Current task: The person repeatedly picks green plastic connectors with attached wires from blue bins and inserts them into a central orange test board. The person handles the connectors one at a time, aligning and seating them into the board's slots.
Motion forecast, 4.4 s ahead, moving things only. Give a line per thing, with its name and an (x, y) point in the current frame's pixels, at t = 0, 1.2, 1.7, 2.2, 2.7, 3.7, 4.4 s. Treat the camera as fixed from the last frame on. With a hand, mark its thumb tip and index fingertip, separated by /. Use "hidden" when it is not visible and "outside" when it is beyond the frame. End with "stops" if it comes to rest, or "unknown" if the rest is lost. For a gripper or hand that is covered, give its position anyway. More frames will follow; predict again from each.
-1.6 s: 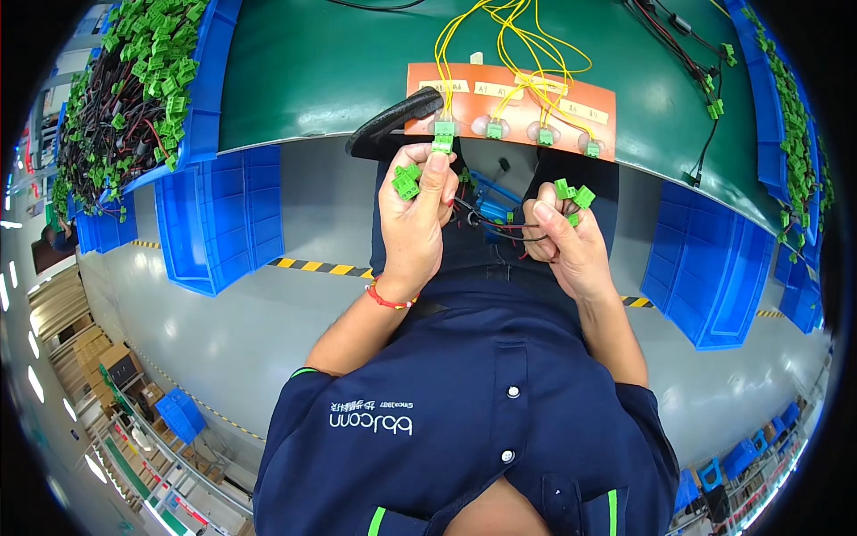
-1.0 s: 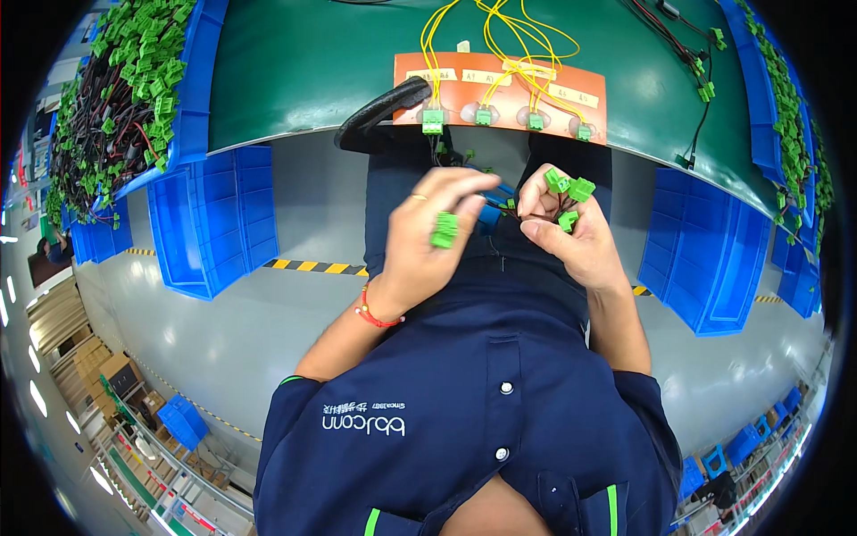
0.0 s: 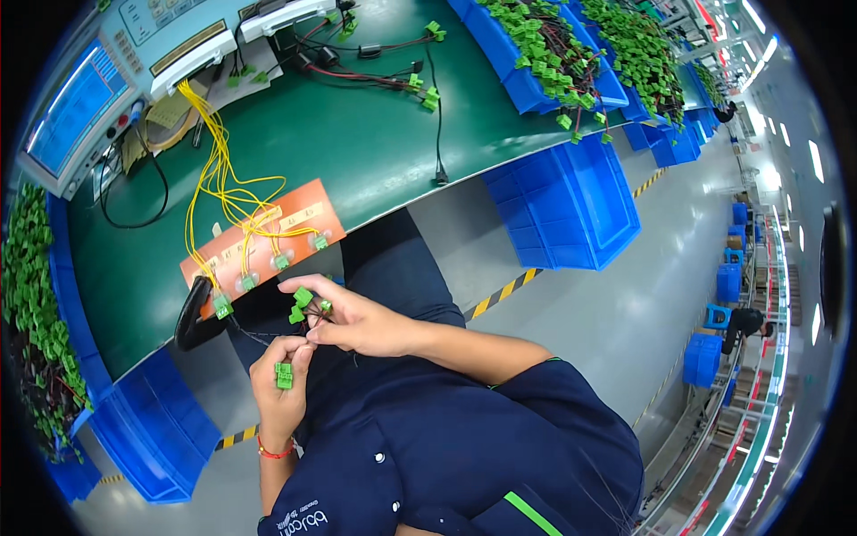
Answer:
bunch of wire harnesses with green connectors: (292, 335) (295, 351) (297, 343) (286, 330) (276, 337) (305, 324) (296, 334)
left hand: (308, 346)/(308, 348) (296, 361)/(306, 359) (288, 349)/(305, 347) (302, 340)/(303, 332) (267, 351)/(265, 333) (293, 332)/(315, 327) (278, 343)/(281, 325)
right hand: (306, 337)/(281, 283) (319, 304)/(292, 331) (330, 324)/(291, 326) (287, 303)/(271, 307) (268, 298)/(258, 309) (353, 310)/(336, 316) (317, 306)/(308, 315)

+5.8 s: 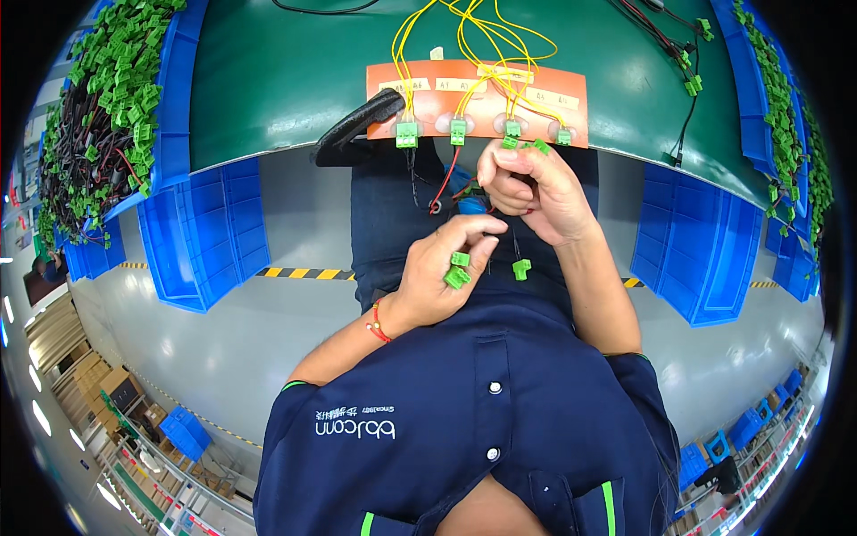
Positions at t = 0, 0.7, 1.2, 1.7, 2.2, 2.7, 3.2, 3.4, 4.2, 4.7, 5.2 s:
bunch of wire harnesses with green connectors: (469, 208) (473, 191) (472, 193) (477, 192) (475, 194) (479, 192) (483, 200) (484, 200) (468, 197) (457, 218) (445, 210)
left hand: (489, 240)/(494, 223) (487, 195)/(486, 194) (478, 214)/(483, 200) (463, 216)/(471, 170) (470, 217)/(475, 201) (481, 199)/(491, 201) (494, 217)/(507, 214) (491, 217)/(504, 210) (433, 185)/(428, 169) (447, 198)/(448, 203) (390, 171)/(406, 170)
right hand: (503, 150)/(489, 183) (501, 171)/(485, 165) (522, 162)/(496, 172) (529, 151)/(507, 151) (562, 204)/(560, 196) (550, 203)/(534, 177) (543, 181)/(523, 170) (561, 164)/(541, 166) (563, 171)/(547, 171) (445, 203)/(431, 156) (530, 273)/(525, 278)

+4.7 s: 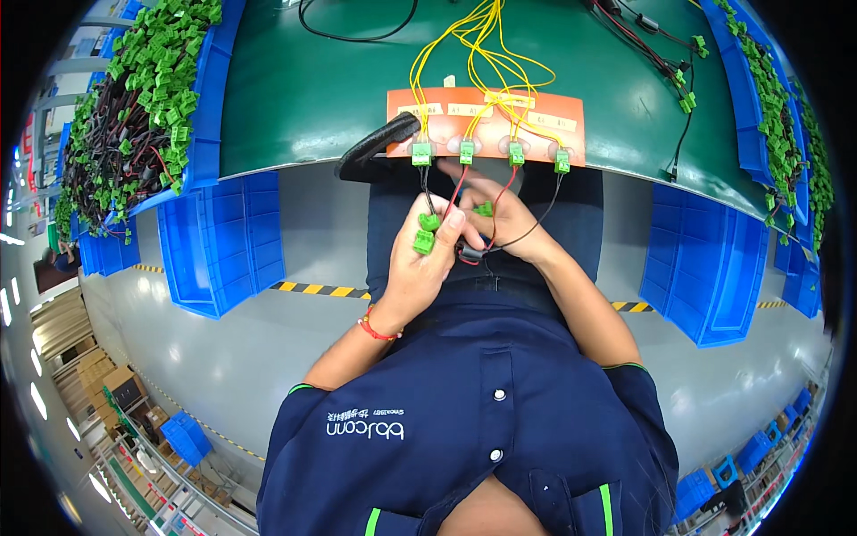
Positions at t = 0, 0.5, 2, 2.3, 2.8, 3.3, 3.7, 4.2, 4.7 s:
bunch of wire harnesses with green connectors: (466, 234) (456, 227) (491, 255) (474, 257) (450, 217) (436, 209) (413, 215) (422, 205) (421, 209)
left hand: (457, 214)/(458, 219) (407, 188)/(421, 188) (484, 279)/(471, 314) (479, 294)/(478, 302) (484, 222)/(479, 201) (418, 190)/(431, 191) (378, 207)/(420, 197) (432, 209)/(435, 185) (420, 208)/(430, 196)
right hand: (456, 221)/(444, 177) (534, 288)/(529, 294) (648, 196)/(594, 198) (633, 183)/(546, 176) (509, 204)/(470, 171) (513, 217)/(502, 193) (476, 189)/(461, 174) (474, 180)/(464, 169) (469, 175)/(451, 168)

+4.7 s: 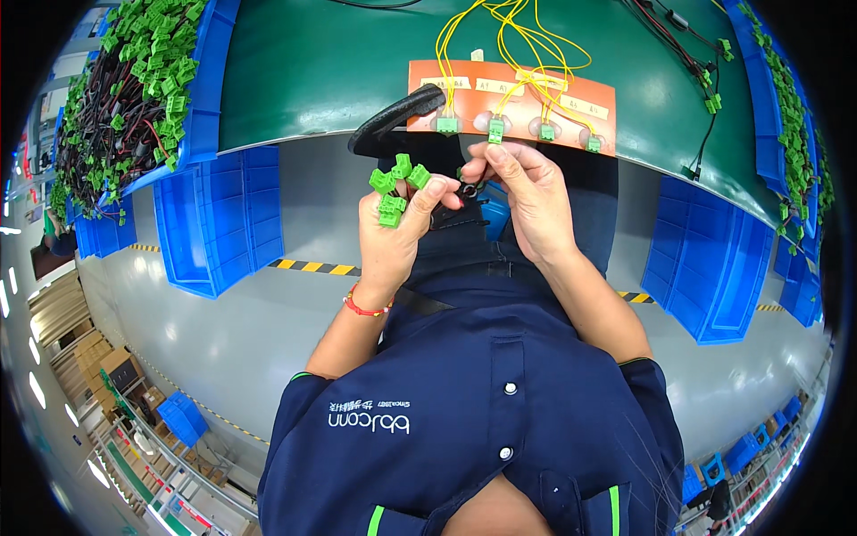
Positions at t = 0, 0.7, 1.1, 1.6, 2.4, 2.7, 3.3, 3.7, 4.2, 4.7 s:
bunch of wire harnesses with green connectors: (439, 188) (444, 184) (448, 184) (454, 179) (517, 215) (517, 211) (517, 218) (523, 217) (498, 198) (471, 185)
left hand: (438, 187)/(448, 175) (444, 166)/(458, 160) (442, 155)/(449, 152) (451, 149)/(454, 144) (530, 235)/(549, 199) (520, 237)/(538, 214) (526, 246)/(533, 230) (548, 242)/(547, 230) (519, 210)/(523, 220) (468, 177)/(485, 178)
right hand: (493, 154)/(472, 146) (469, 197)/(461, 208) (492, 211)/(491, 199) (524, 208)/(528, 198) (539, 216)/(540, 209) (582, 231)/(582, 229) (588, 236)/(599, 229) (559, 217)/(553, 196) (541, 192)/(528, 190) (547, 178)/(530, 178)

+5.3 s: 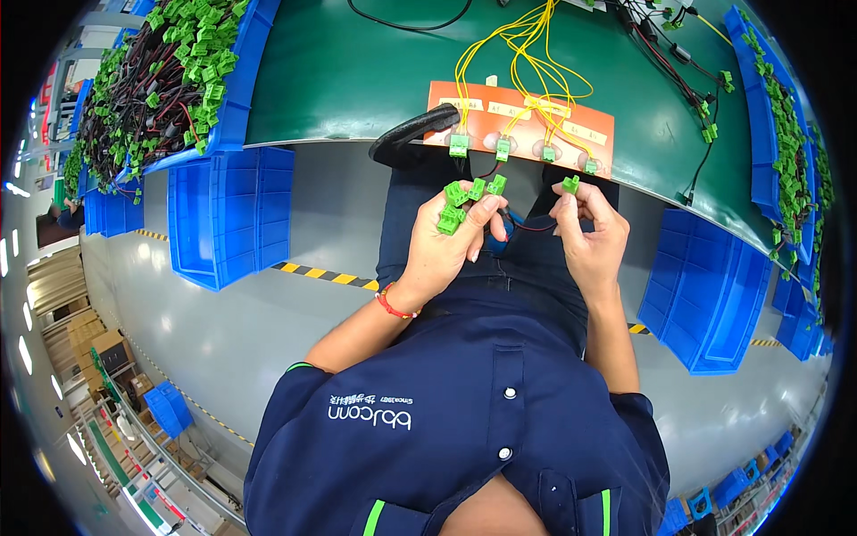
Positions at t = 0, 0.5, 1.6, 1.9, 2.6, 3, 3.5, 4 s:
left hand: (491, 198)/(502, 205) (488, 201)/(498, 207) (506, 215)/(514, 220) (504, 217)/(513, 220) (500, 223)/(508, 227) (495, 223)/(505, 226) (504, 228)/(514, 216) (496, 215)/(506, 211)
right hand: (562, 197)/(560, 190) (551, 180)/(527, 202) (566, 174)/(550, 206) (570, 174)/(557, 204) (558, 173)/(541, 204) (551, 176)/(534, 209) (545, 217)/(544, 193) (583, 197)/(563, 197)

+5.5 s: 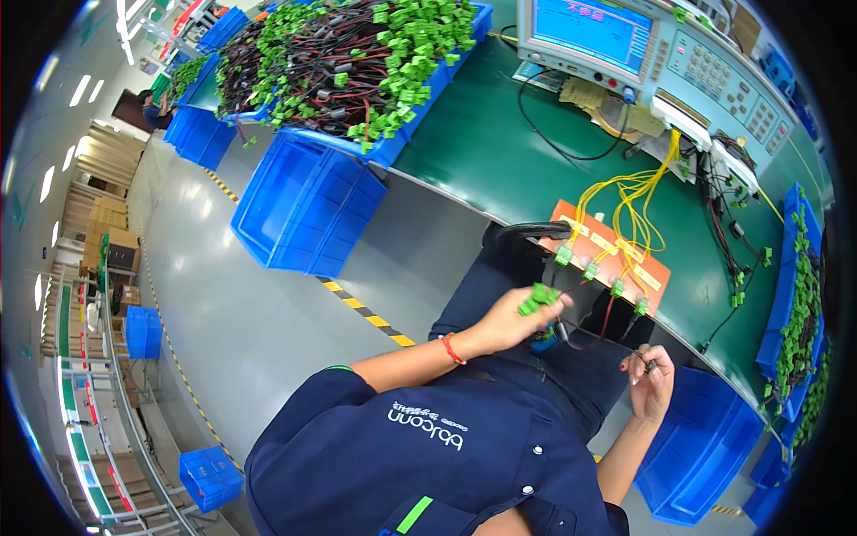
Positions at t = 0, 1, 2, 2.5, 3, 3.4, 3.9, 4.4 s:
bunch of wire harnesses with green connectors: (569, 311) (568, 303) (457, 92) (403, 25) hidden hidden hidden hidden
left hand: (560, 304)/(570, 304) (574, 278)/(575, 303) outside (428, 8)/outside outside (357, 5)/outside (343, 9)/outside (355, 117)/(367, 100)
right hand: (656, 372)/(644, 358) (618, 322)/(590, 314) (536, 343)/(537, 333) (538, 343)/(539, 336) (538, 347)/(540, 339) (593, 343)/(591, 327) (790, 400)/(798, 382) unknown

